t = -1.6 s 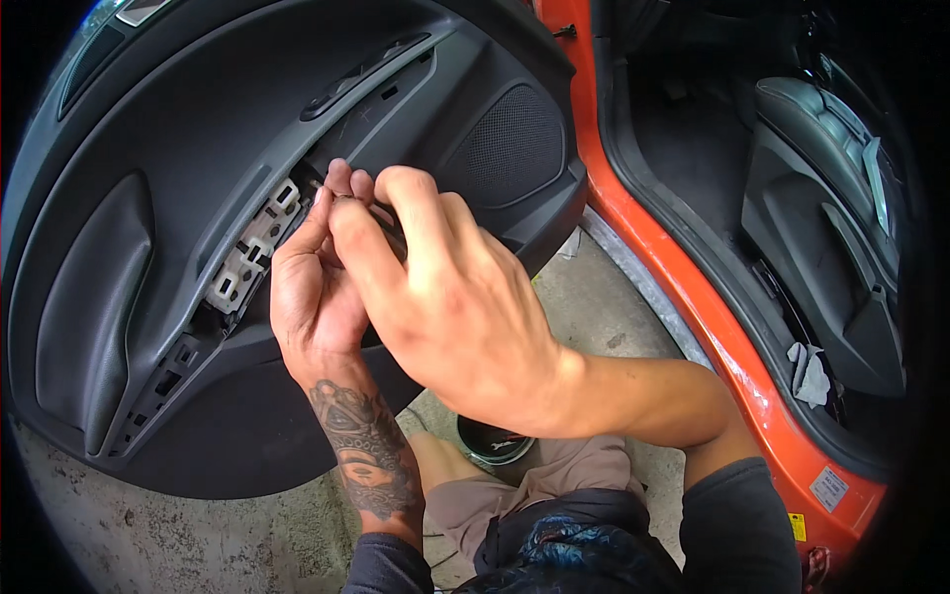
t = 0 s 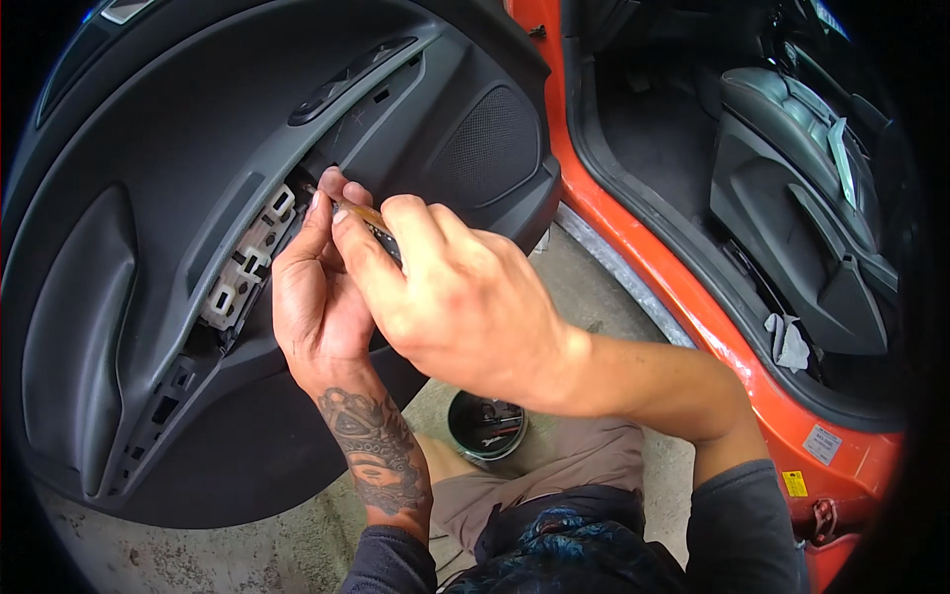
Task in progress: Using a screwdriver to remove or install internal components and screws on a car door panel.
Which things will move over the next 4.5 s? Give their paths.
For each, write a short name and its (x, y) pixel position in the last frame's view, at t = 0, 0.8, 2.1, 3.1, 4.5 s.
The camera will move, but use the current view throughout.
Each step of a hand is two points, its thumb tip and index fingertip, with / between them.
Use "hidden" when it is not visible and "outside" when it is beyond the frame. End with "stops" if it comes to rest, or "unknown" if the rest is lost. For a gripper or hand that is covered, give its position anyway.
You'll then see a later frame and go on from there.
orange and black screwdriver: (376, 226) hidden (339, 192) (340, 215) (355, 219)
left hand: (310, 198)/(330, 178) (269, 233)/(223, 216) (252, 260)/(217, 192) (310, 189)/(331, 176) (299, 206)/(325, 172)
right hand: (381, 265)/(357, 207) (364, 258)/(372, 266) (349, 212)/(350, 253) (375, 250)/(394, 225) (359, 245)/(367, 196)

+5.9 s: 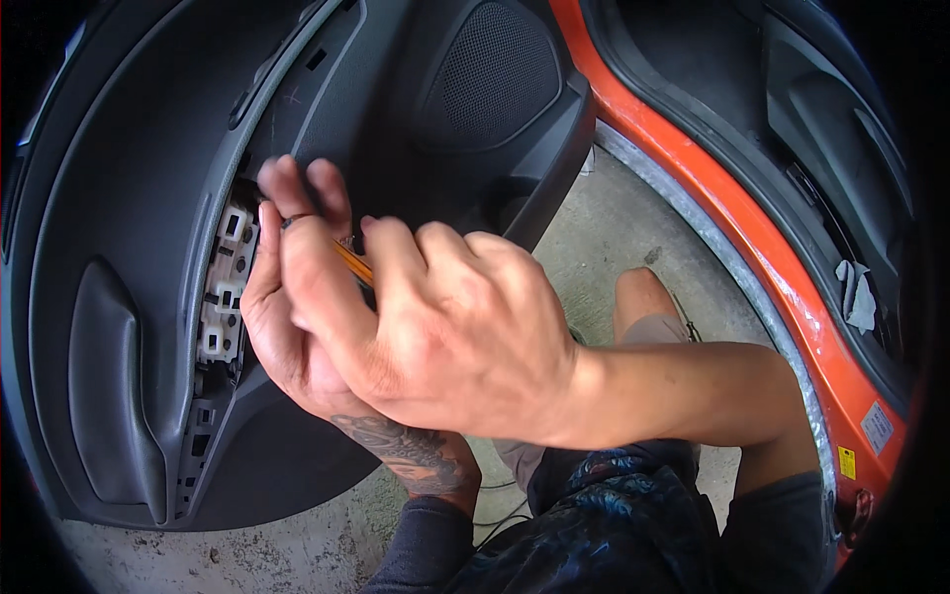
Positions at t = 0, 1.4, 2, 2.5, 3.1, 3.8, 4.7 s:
orange and black screwdriver: (344, 257) (284, 217) (266, 224) hidden hidden (264, 249) (268, 214)
left hand: (252, 234)/(266, 175) (262, 296)/(172, 219) (253, 276)/(212, 178) (246, 286)/(211, 175) (250, 269)/(221, 170) (246, 274)/(212, 174) (246, 285)/(209, 176)
right hand: (360, 268)/(359, 233) (348, 273)/(350, 218) (296, 297)/(317, 271) (296, 252)/(327, 215) (283, 294)/(296, 260) (292, 302)/(301, 276) (337, 243)/(343, 245)

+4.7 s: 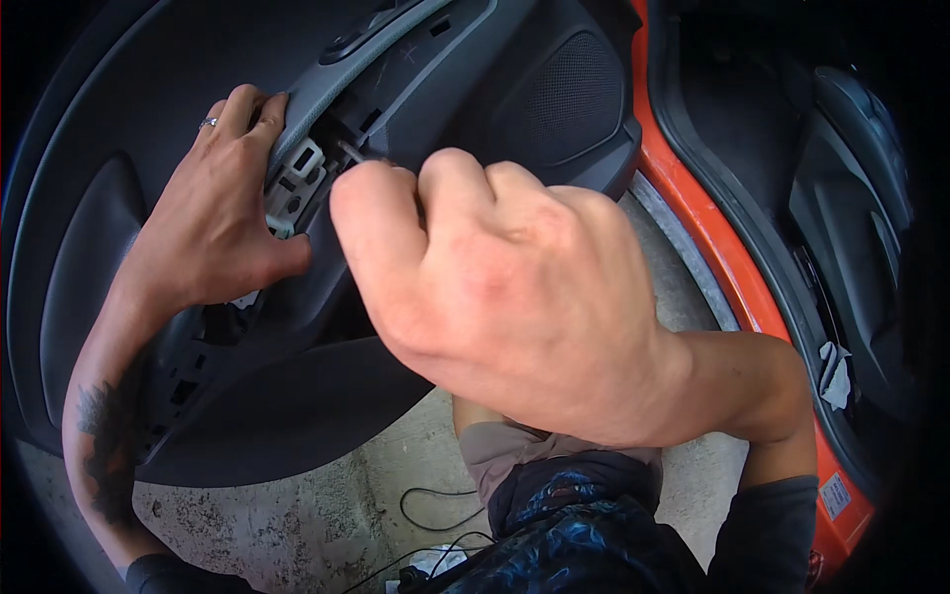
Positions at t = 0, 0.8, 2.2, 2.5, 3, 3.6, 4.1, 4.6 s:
orange and black screwdriver: (361, 157) (344, 146) (438, 160) (485, 166) (387, 213) (367, 188) (361, 185) (389, 186)
left hand: (281, 230)/(274, 106) (269, 216)/(274, 103) (376, 131)/(428, 80) (386, 124)/(445, 79) (320, 189)/(340, 145) (333, 160)/(368, 114) (338, 184)/(358, 155) (341, 166)/(365, 141)
right hand: (424, 210)/(436, 213) (398, 190)/(422, 174) (433, 181)/(465, 162) (511, 187)/(500, 143) (384, 238)/(419, 182) (404, 238)/(427, 209) (395, 223)/(423, 194) (412, 239)/(450, 187)

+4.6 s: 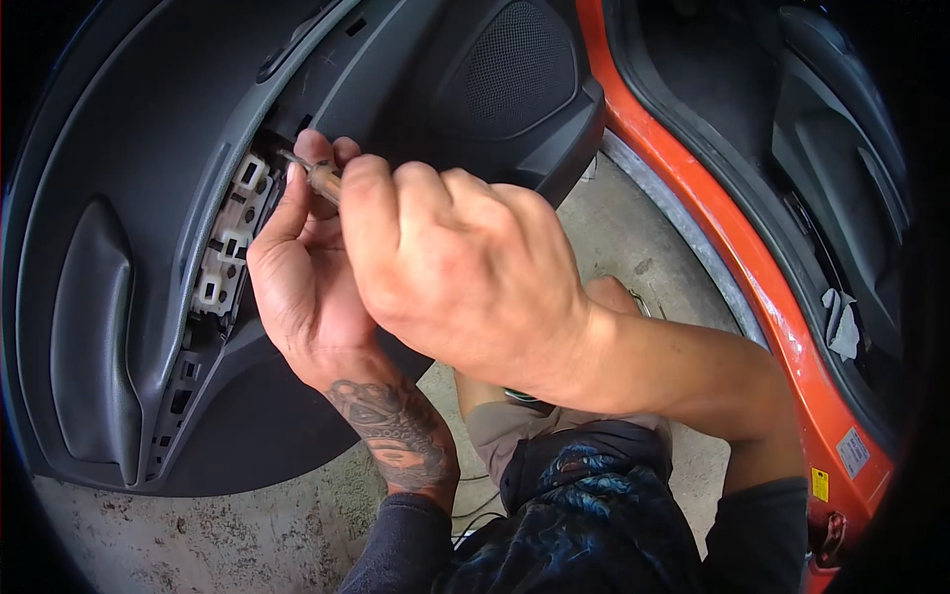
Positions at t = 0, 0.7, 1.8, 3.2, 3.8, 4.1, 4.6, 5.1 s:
orange and black screwdriver: (328, 184) (301, 211) (307, 183) (294, 186) (306, 183) (301, 172) (307, 197) (351, 262)
left hand: (288, 173)/(307, 145) (274, 207)/(300, 170) (267, 181)/(287, 144) (261, 193)/(291, 149) (268, 182)/(309, 135) (268, 181)/(307, 131) (289, 194)/(315, 173) (297, 239)/(343, 219)
right hand: (348, 229)/(376, 174) (309, 250)/(364, 222) (289, 261)/(371, 200) (322, 273)/(346, 203) (329, 245)/(336, 190) (315, 237)/(327, 180) (348, 273)/(340, 168) (334, 284)/(362, 246)

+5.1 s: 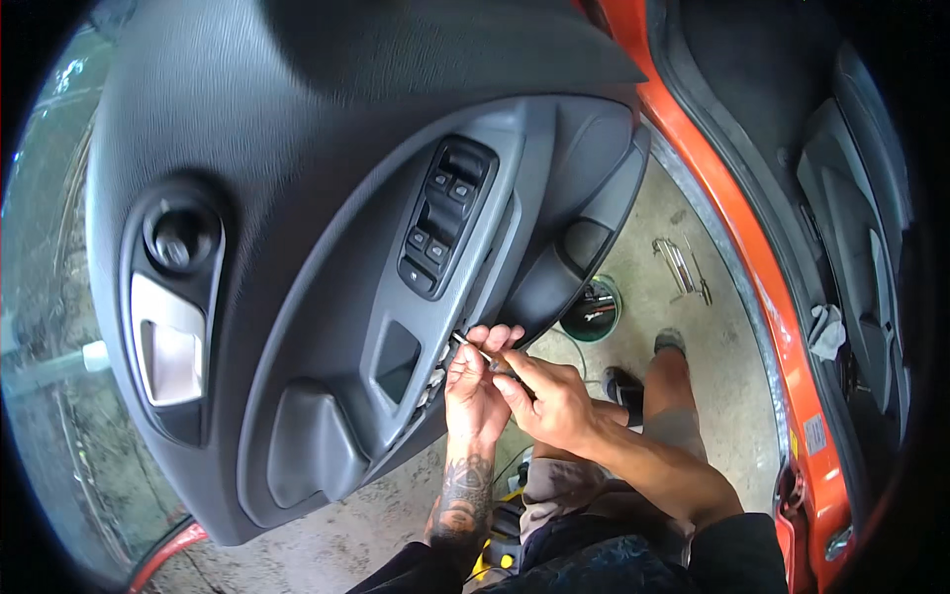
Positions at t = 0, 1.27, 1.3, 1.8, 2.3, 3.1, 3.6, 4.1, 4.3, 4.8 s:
orange and black screwdriver: (500, 365) (488, 361) (495, 365) (456, 340) (466, 342) (443, 338) (429, 336) (437, 339) (442, 341) (456, 350)
left hand: (462, 357)/(482, 331) (448, 348)/(461, 333) (451, 348)/(462, 333) (417, 320)/(428, 312) (419, 326)/(434, 319) (408, 337)/(423, 329) (403, 342)/(417, 334) (407, 340)/(423, 332) stops
right hand: (497, 383)/(501, 350) (496, 370)/(494, 361) (497, 372)/(504, 354) (470, 387)/(482, 377) (475, 379)/(477, 368) (472, 369)/(465, 369) (427, 374)/(429, 362) (431, 367)/(433, 322) (449, 370)/(441, 329) (484, 373)/(475, 349)

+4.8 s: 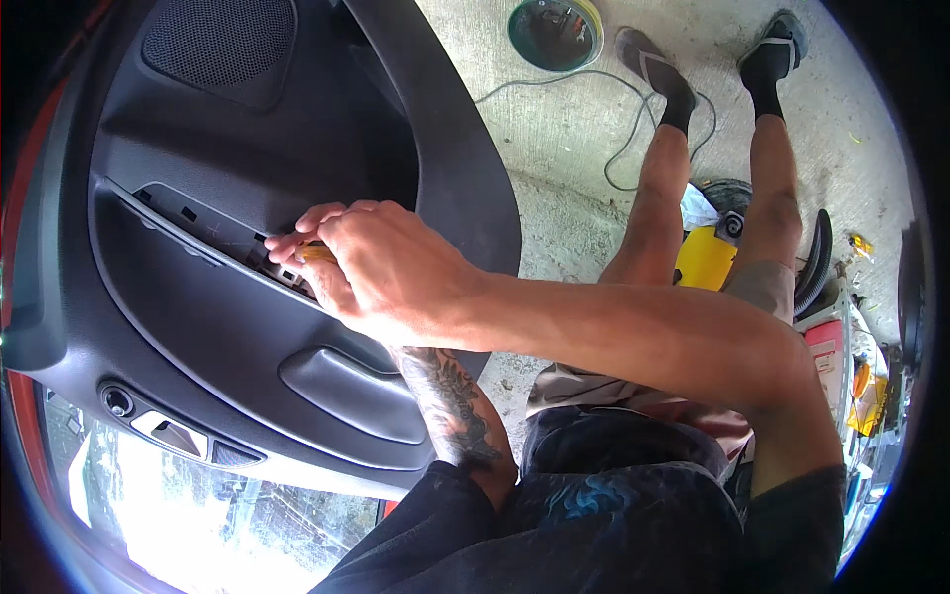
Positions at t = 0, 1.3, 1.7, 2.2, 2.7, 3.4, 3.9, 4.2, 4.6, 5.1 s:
orange and black screwdriver: (313, 254) (351, 249) (366, 240) (368, 241) (368, 248) (352, 239) (364, 233) (486, 190) (484, 77) (495, 110)
left hand: (303, 270)/(296, 256) (319, 255)/(304, 250) (336, 255)/(332, 232) (336, 253)/(342, 233) (330, 258)/(328, 235) (314, 254)/(317, 234) (334, 251)/(335, 226) (482, 192)/(472, 171) (476, 97)/(452, 84) (468, 138)/(450, 134)
right hand: (295, 275)/(288, 256) (342, 238)/(346, 234) (360, 265)/(371, 257) (358, 230)/(360, 261) (346, 260)/(347, 229) (345, 267)/(330, 225) (377, 255)/(348, 217) (531, 200)/(516, 172) (539, 108)/(498, 88) (543, 97)/(509, 72)

